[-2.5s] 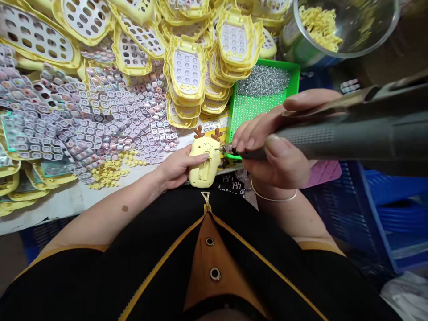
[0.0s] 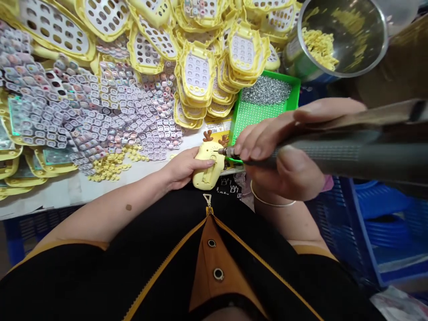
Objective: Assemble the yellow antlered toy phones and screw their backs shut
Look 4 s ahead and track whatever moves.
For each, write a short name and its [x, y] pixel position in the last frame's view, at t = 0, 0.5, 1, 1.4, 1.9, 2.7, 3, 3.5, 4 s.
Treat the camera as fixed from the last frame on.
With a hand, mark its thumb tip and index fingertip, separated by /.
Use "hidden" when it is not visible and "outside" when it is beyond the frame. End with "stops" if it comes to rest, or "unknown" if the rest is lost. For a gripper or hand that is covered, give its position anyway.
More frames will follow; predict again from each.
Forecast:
yellow antlered toy phone: [208, 165] [207, 163] [208, 162] [207, 162] [206, 166] [206, 163] [211, 158] [210, 154] [210, 154]
grey electric screwdriver: [338, 152] [360, 126] [389, 112] [377, 130] [308, 139] [341, 159] [393, 118] [383, 126] [399, 115]
left hand: [219, 164]/[219, 154] [217, 163]/[218, 153] [217, 162]/[219, 151] [217, 162]/[219, 152] [218, 164]/[217, 155] [216, 162]/[218, 154] [219, 153]/[218, 142] [219, 149]/[216, 139] [219, 150]/[215, 138]
right hand: [284, 162]/[295, 116] [314, 120]/[337, 91] [271, 124]/[285, 89] [315, 123]/[338, 101] [233, 152]/[247, 119] [255, 157]/[274, 122] [308, 116]/[322, 97] [316, 124]/[330, 104] [295, 115]/[295, 101]

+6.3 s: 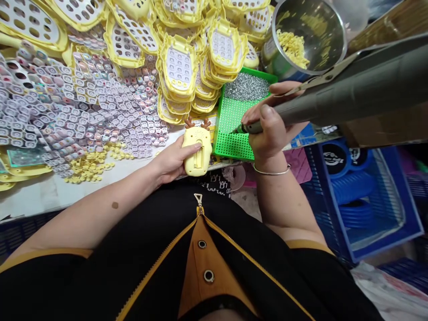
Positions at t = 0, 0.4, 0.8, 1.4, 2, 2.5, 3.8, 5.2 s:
yellow antlered toy phone: [197, 151] [197, 151] [197, 151] [198, 151] [198, 155] [179, 172] hidden hidden
grey electric screwdriver: [341, 98] [337, 100] [309, 183] [292, 199] [303, 204] [284, 161] stops
left hand: [204, 146]/[201, 134] [197, 137]/[201, 136] [199, 139]/[203, 137] [198, 140]/[202, 138] [201, 144]/[203, 141] [176, 180]/[183, 163] unknown
right hand: [250, 113]/[250, 87] [266, 112]/[271, 90] [235, 202]/[245, 171] [195, 206]/[204, 203] [214, 216]/[213, 183] [210, 209]/[209, 179] [49, 217]/[57, 208] [174, 102]/[176, 102]

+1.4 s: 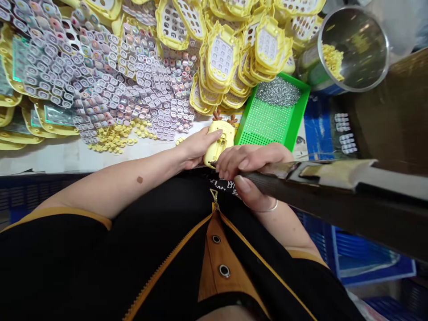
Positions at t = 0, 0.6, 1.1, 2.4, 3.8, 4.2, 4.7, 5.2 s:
yellow antlered toy phone: [219, 143] [220, 146] [207, 154] hidden hidden hidden hidden hidden
grey electric screwdriver: [328, 194] [338, 200] [313, 163] stops
yellow antlered back shell with circuit board: hidden hidden hidden hidden [87, 131] [103, 126] [104, 133] [125, 143]
yellow front shell with white keypad: [221, 54] [221, 54] [221, 54] [221, 54] [217, 57] [181, 88] [158, 129] [168, 140]
left hand: [223, 131]/[226, 131] [226, 135]/[227, 133] [207, 160]/[209, 147] unknown
right hand: [234, 181]/[249, 177] [256, 191]/[263, 159] [237, 193]/[235, 166] [73, 174]/[79, 168] [211, 88]/[210, 88] [190, 125]/[181, 122] [182, 136]/[170, 119] [182, 130]/[149, 134]

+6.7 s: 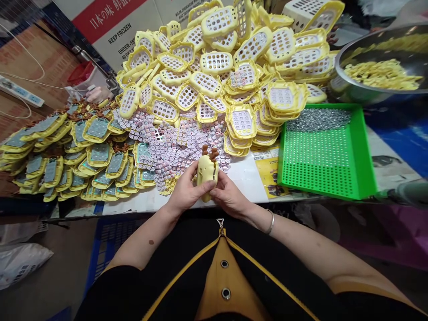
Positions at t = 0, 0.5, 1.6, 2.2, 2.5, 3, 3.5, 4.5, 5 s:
yellow antlered back shell with circuit board: [205, 176] [205, 189] [208, 181] [210, 179] [212, 175] [215, 186] [220, 200] [221, 194] [217, 190]
yellow front shell with white keypad: [213, 176] [211, 186] [212, 179] [213, 176] [215, 172] [216, 181] [220, 196] [220, 190] [217, 186]
left hand: [217, 182]/[208, 160] [204, 176]/[212, 170] [213, 183]/[213, 165] [210, 177]/[215, 166] [209, 177]/[203, 165] [222, 192]/[214, 181] [235, 212]/[232, 197] [225, 198]/[225, 185] [216, 194]/[220, 183]
right hand: [208, 191]/[206, 171] [217, 195]/[201, 189] [215, 187]/[204, 175] [216, 186]/[213, 183] [217, 185]/[213, 168] [222, 183]/[220, 174] [230, 191]/[228, 193] [220, 195]/[229, 185] [222, 191]/[230, 183]

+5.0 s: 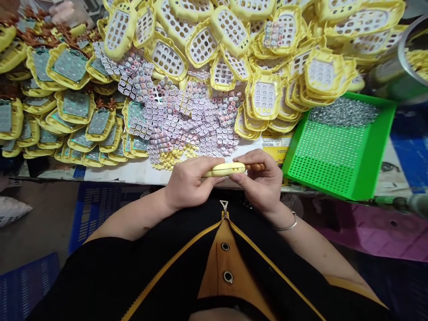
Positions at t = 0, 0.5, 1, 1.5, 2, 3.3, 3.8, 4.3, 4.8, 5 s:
yellow antlered back shell with circuit board: [222, 171] [213, 179] [221, 183] [226, 165] [229, 160] [225, 159] [222, 167] [218, 158] [203, 146] [199, 149]
yellow front shell with white keypad: [222, 167] [213, 174] [221, 178] [227, 161] [229, 156] [224, 156] [222, 163] [219, 154] [207, 142] [201, 146]
left hand: [219, 176]/[226, 164] [225, 186]/[223, 176] [238, 191]/[235, 177] [232, 172]/[223, 166] [220, 166]/[224, 152] [222, 168]/[224, 152] [220, 173]/[223, 158] [214, 162]/[219, 149] [182, 127]/[207, 112] [170, 127]/[195, 104]
right hand: [229, 173]/[238, 166] [228, 178]/[225, 175] [243, 176]/[236, 176] [222, 168]/[227, 160] [229, 166]/[241, 152] [235, 166]/[244, 150] [225, 175]/[228, 156] [227, 167]/[234, 147] [202, 166]/[207, 142] [201, 176]/[211, 135]

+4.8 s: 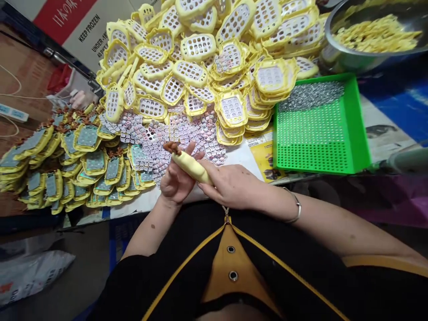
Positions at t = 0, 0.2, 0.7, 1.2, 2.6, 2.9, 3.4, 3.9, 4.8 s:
yellow antlered back shell with circuit board: [192, 168] [188, 172] [195, 171] [185, 166] [217, 183] [219, 180] [224, 176] [217, 182] [218, 187]
yellow front shell with white keypad: [194, 164] [189, 168] [196, 168] [187, 162] [219, 179] [219, 173] [223, 172] [216, 178] [217, 183]
left hand: [168, 161]/[188, 141] [161, 162]/[177, 138] [177, 163]/[190, 146] [164, 156]/[175, 133] [208, 183]/[204, 173] [228, 192]/[219, 173] [219, 186]/[217, 170] [222, 188]/[222, 173] [232, 199]/[225, 168]
right hand: [196, 184]/[197, 163] [194, 194]/[194, 158] [195, 189]/[198, 152] [197, 194]/[202, 149] [225, 165]/[216, 162] [228, 168]/[224, 170] [233, 178]/[231, 153] [227, 183]/[222, 171] [222, 191]/[213, 176]

